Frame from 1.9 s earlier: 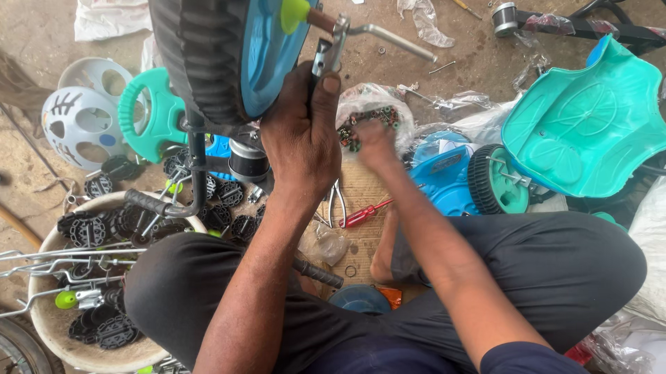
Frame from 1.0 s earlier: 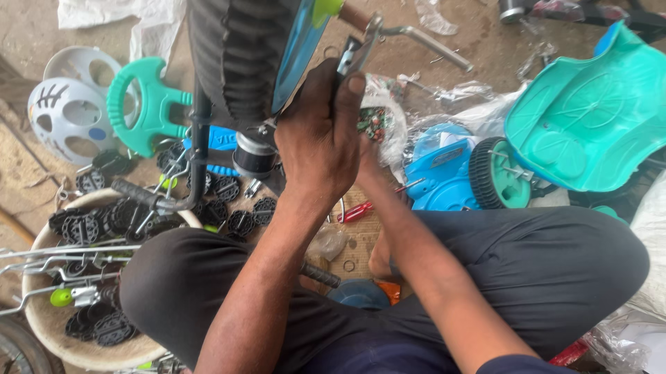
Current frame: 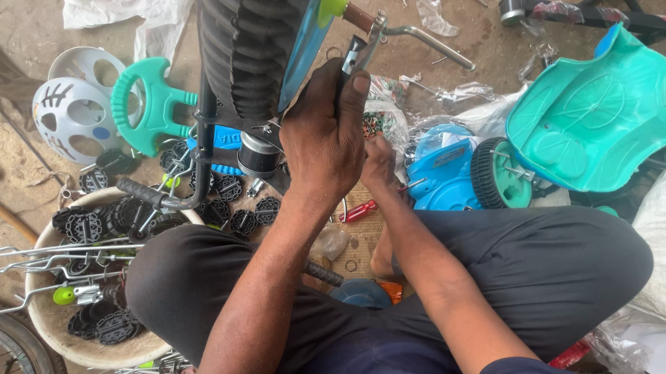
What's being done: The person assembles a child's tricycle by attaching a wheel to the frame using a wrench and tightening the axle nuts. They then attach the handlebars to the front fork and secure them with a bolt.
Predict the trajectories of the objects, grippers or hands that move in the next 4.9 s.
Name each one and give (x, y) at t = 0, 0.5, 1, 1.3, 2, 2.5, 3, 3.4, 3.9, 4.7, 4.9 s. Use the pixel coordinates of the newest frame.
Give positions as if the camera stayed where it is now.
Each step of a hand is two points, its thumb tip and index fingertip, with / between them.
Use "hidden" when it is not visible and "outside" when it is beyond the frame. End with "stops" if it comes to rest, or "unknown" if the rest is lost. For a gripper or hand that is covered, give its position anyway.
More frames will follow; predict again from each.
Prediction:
tricycle fork with front wheel and handlebars: (256, 91) (263, 88) (262, 92) (263, 89) (267, 89) (266, 94) (264, 92) (265, 93) (273, 92) (275, 88) (279, 88)
left hand: (361, 76)/(347, 61) (368, 75)/(351, 61) (368, 82)/(355, 68) (368, 80)/(355, 67) (372, 82)/(358, 66) (372, 83)/(360, 66) (370, 81)/(360, 70) (372, 81)/(360, 66) (377, 84)/(364, 74) (379, 80)/(367, 67) (385, 79)/(369, 69)
right hand: (350, 144)/(359, 141) (348, 154)/(357, 149) (352, 145)/(356, 127) (330, 168)/(342, 148) (343, 165)/(348, 158) (368, 155)/(371, 151) (373, 159)/(376, 156) (367, 170)/(359, 169) (339, 153)/(355, 126) (379, 149)/(379, 144) (360, 152)/(364, 144)

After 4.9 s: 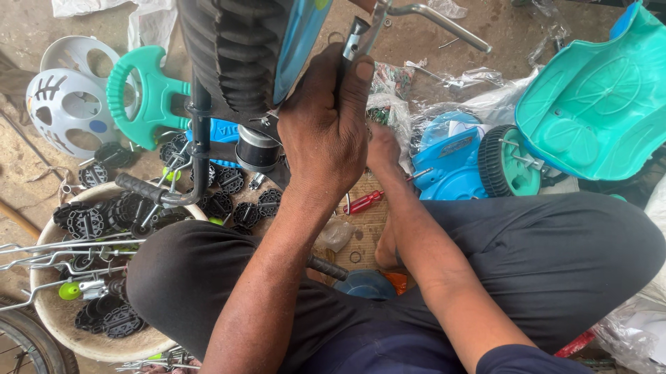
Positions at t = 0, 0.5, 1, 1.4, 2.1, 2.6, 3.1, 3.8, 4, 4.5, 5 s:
tricycle fork with front wheel and handlebars: (250, 83) (255, 87) (255, 90) (256, 91) (259, 92) (257, 95) (252, 85) (214, 106) (217, 124) (223, 142) (214, 140)
small metal bolts and nuts: hidden hidden hidden hidden hidden hidden hidden (380, 125) (387, 135) (419, 103) (413, 134)
left hand: (367, 65)/(351, 52) (369, 71)/(357, 55) (370, 73)/(358, 60) (369, 69)/(358, 56) (372, 75)/(358, 61) (369, 77)/(356, 63) (366, 73)/(351, 57) (326, 78)/(322, 69) (330, 96)/(325, 91) (338, 115)/(334, 103) (332, 116)/(329, 98)
right hand: (360, 136)/(364, 127) (386, 130)/(383, 123) (373, 142)/(375, 135) (377, 142)/(376, 134) (362, 146)/(370, 143) (376, 133)/(379, 128) (368, 116)/(371, 123) (389, 126)/(384, 114) (399, 133)/(394, 120) (427, 107)/(428, 101) (431, 118)/(422, 122)

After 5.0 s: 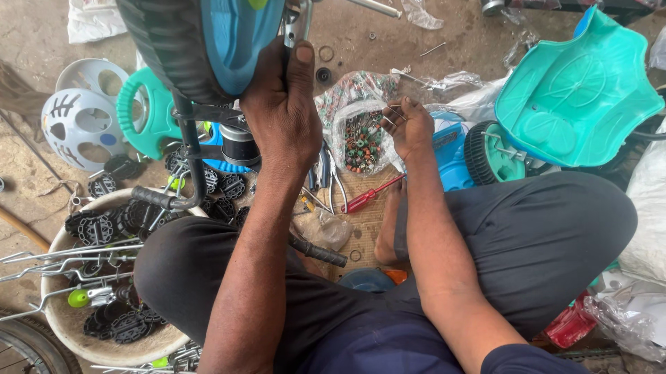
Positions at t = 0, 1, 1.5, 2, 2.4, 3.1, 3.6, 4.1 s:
tricycle fork with front wheel and handlebars: (208, 78) (214, 73) (190, 43) (221, 49) (217, 52) (225, 64) (236, 70) (246, 69)
small metal bolts and nuts: (392, 116) hidden hidden hidden hidden (414, 55) (355, 55) hidden
left hand: (303, 52)/(302, 47) (285, 51)/(281, 42) (277, 15)/(280, 6) (313, 25)/(313, 26) (304, 23)/(308, 27) (310, 34)/(311, 37) (322, 51)/(317, 44) (330, 72)/(307, 54)
right hand: (408, 101)/(400, 104) (339, 80)/(333, 73) (372, 109)/(367, 108) (356, 127)/(355, 119) (360, 121)/(363, 116) (415, 56)/(413, 40) (365, 53)/(357, 40) (338, 40)/(320, 15)

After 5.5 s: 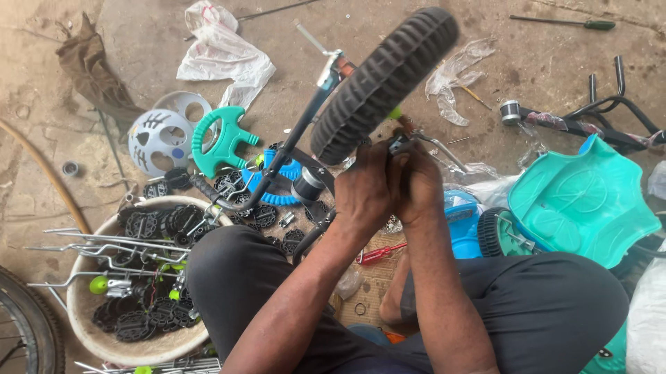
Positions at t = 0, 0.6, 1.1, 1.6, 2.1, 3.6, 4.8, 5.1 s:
tricycle fork with front wheel and handlebars: (338, 140) (343, 140) (346, 143) (343, 146) (345, 143) (355, 139) stops
left hand: (400, 159)/(388, 142) (414, 160)/(396, 156) (413, 161)/(396, 162) (415, 162)/(394, 171) (413, 159)/(393, 156) (410, 166)/(400, 167) stops
right hand: (408, 143)/(403, 119) (415, 144)/(405, 116) (412, 149)/(405, 120) (431, 154)/(406, 156) (398, 160)/(400, 148) (421, 147)/(413, 122) (422, 146)/(417, 121) (423, 130)/(404, 125)

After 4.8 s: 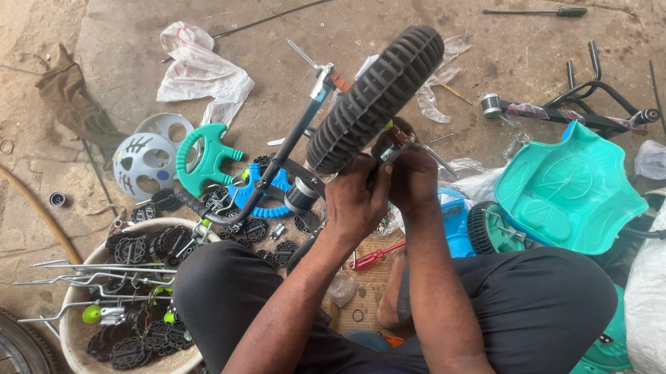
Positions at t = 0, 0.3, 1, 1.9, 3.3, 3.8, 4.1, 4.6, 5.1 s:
tricycle fork with front wheel and handlebars: (331, 148) (334, 148) (333, 149) (331, 145) (339, 128) (321, 132) (333, 135) (328, 142) (332, 142)
left hand: (387, 169)/(377, 172) (389, 170)/(380, 170) (388, 171)/(378, 172) (385, 166)/(377, 163) (404, 150)/(400, 137) (385, 146)/(389, 125) (389, 148)/(397, 128) (392, 142)/(395, 119) (387, 148)/(392, 143)
right hand: (401, 147)/(394, 123) (400, 131)/(381, 127) (402, 134)/(385, 129) (393, 139)/(383, 122) (430, 140)/(420, 132) (394, 136)/(389, 123) (388, 137)/(383, 124) (386, 133)/(383, 127) (374, 128)/(391, 136)

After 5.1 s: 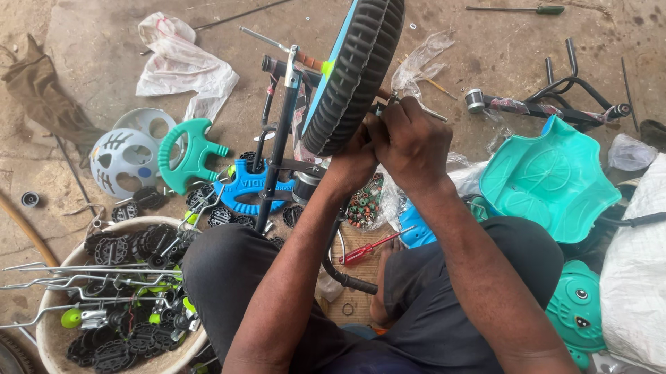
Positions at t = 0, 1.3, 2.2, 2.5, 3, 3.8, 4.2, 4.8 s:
tricycle fork with front wheel and handlebars: (328, 133) (327, 133) (326, 135) (328, 138) (341, 118) (320, 125) (270, 116) (266, 171)
left hand: (382, 139)/(386, 133) (382, 138)/(390, 115) (380, 138)/(382, 110) (379, 136)/(383, 122) (288, 153)/(296, 138) (249, 116)/(267, 92) (214, 120)/(222, 92) (190, 194)/(217, 176)
right hand: (371, 116)/(388, 124) (379, 138)/(383, 120) (380, 125)/(387, 111) (374, 119)/(386, 123) (391, 107)/(375, 102) (357, 79)/(354, 54) (337, 132)/(339, 126) (281, 235)/(277, 204)

